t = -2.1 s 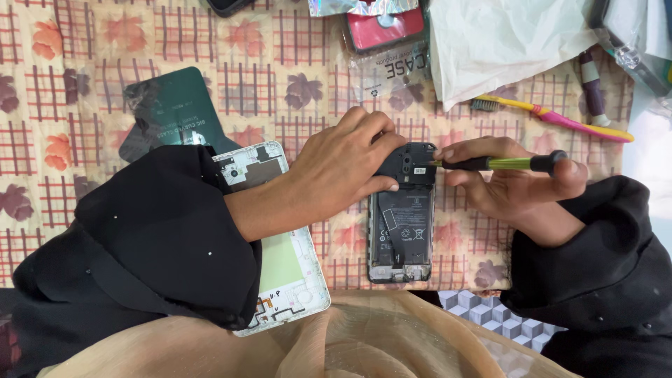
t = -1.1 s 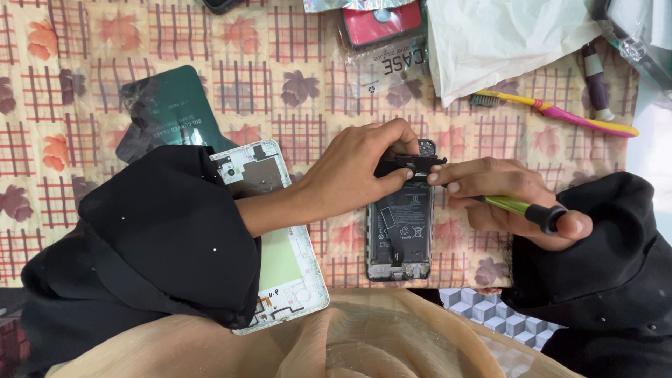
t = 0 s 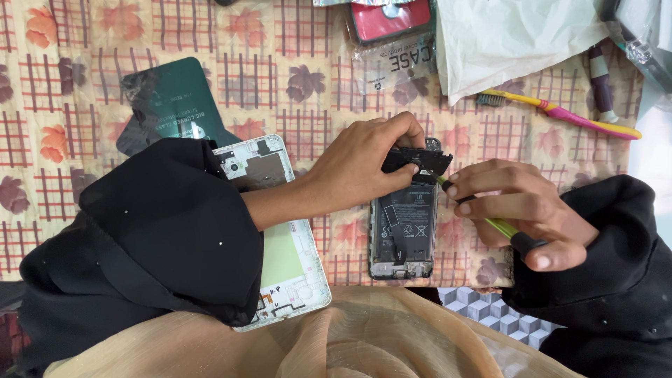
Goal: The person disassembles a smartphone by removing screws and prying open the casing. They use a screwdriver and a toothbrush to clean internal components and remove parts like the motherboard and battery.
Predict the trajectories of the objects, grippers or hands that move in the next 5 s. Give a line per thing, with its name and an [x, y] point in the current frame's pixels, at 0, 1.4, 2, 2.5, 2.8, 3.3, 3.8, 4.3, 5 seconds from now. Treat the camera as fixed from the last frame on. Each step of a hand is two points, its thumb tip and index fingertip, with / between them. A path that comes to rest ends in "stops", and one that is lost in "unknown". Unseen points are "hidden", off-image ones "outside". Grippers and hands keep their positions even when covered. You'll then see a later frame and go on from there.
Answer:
green and black screwdriver: [489, 217] [471, 225] [477, 222] [464, 225] [451, 240] [425, 245] [429, 244] [424, 247] [425, 251]
right hand: [538, 252]/[472, 211] [496, 268]/[474, 235] [522, 261]/[467, 218] [507, 268]/[459, 213] [427, 250]/[455, 287] [425, 231]/[429, 312] [417, 245]/[434, 309] [413, 253]/[429, 316] [420, 282]/[433, 332]

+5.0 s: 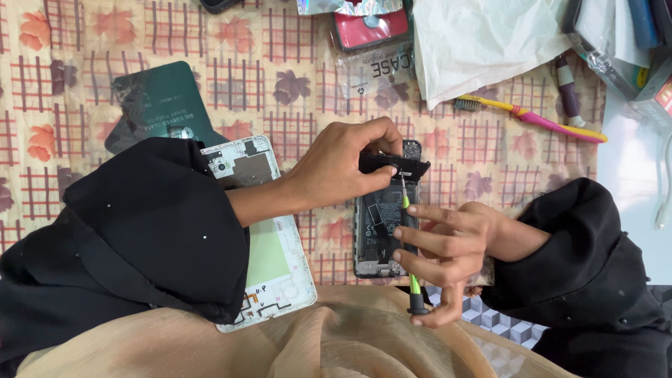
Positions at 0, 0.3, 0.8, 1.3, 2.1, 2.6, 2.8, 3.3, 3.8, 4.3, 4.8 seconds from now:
green and black screwdriver: [410, 244] [408, 242] [410, 242] [410, 242] [407, 235] [412, 238] [415, 240] [429, 237] [433, 226] [466, 194] [474, 203]
black plastic motherboard cover: [396, 165] [395, 164] [396, 163] [397, 164] [398, 162] [397, 162] [395, 162] [319, 84] [325, 73] [306, 88] [306, 88]
left hand: [392, 171]/[392, 151] [390, 169]/[392, 147] [391, 168]/[393, 147] [391, 169]/[393, 148] [393, 166]/[392, 146] [392, 167]/[390, 145] [391, 167]/[389, 146] [286, 98]/[305, 67] [294, 93]/[307, 86] [362, 136]/[346, 107] [377, 197]/[386, 152]
right hand: [405, 274]/[418, 321] [401, 274]/[413, 315] [408, 272]/[416, 314] [405, 267]/[416, 314] [401, 245]/[411, 297] [397, 256]/[420, 296] [404, 242]/[429, 310] [432, 279]/[451, 283] [425, 228]/[443, 241] [424, 187]/[424, 181] [452, 198]/[443, 197]

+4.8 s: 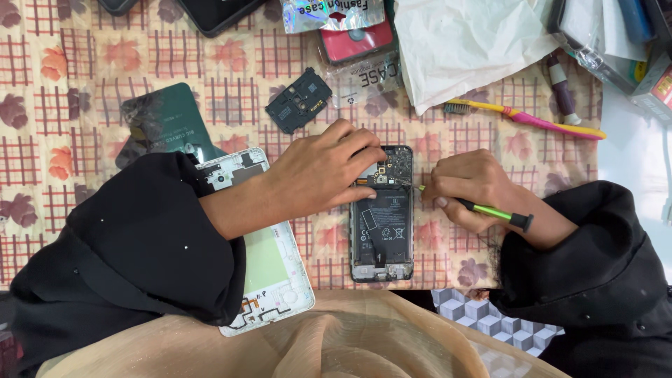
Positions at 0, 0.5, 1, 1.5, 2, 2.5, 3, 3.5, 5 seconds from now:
green and black screwdriver: [467, 204] [456, 208] [454, 200] [452, 202] [436, 203] [439, 209] [464, 209] [449, 190] [436, 180]
left hand: [371, 202]/[378, 157] [370, 195]/[377, 155] [371, 198]/[377, 158] [356, 195]/[380, 159] [357, 192]/[381, 159] [354, 191]/[383, 158] [363, 189]/[381, 160] [370, 201]/[379, 156] [376, 201]/[377, 145]
right hand: [445, 200]/[436, 199] [436, 199]/[420, 193] [430, 194]/[424, 196] [432, 198]/[428, 201] [414, 201]/[411, 202] [423, 208]/[419, 209] [442, 205]/[436, 206] [432, 184]/[425, 178] [421, 175]/[411, 168]

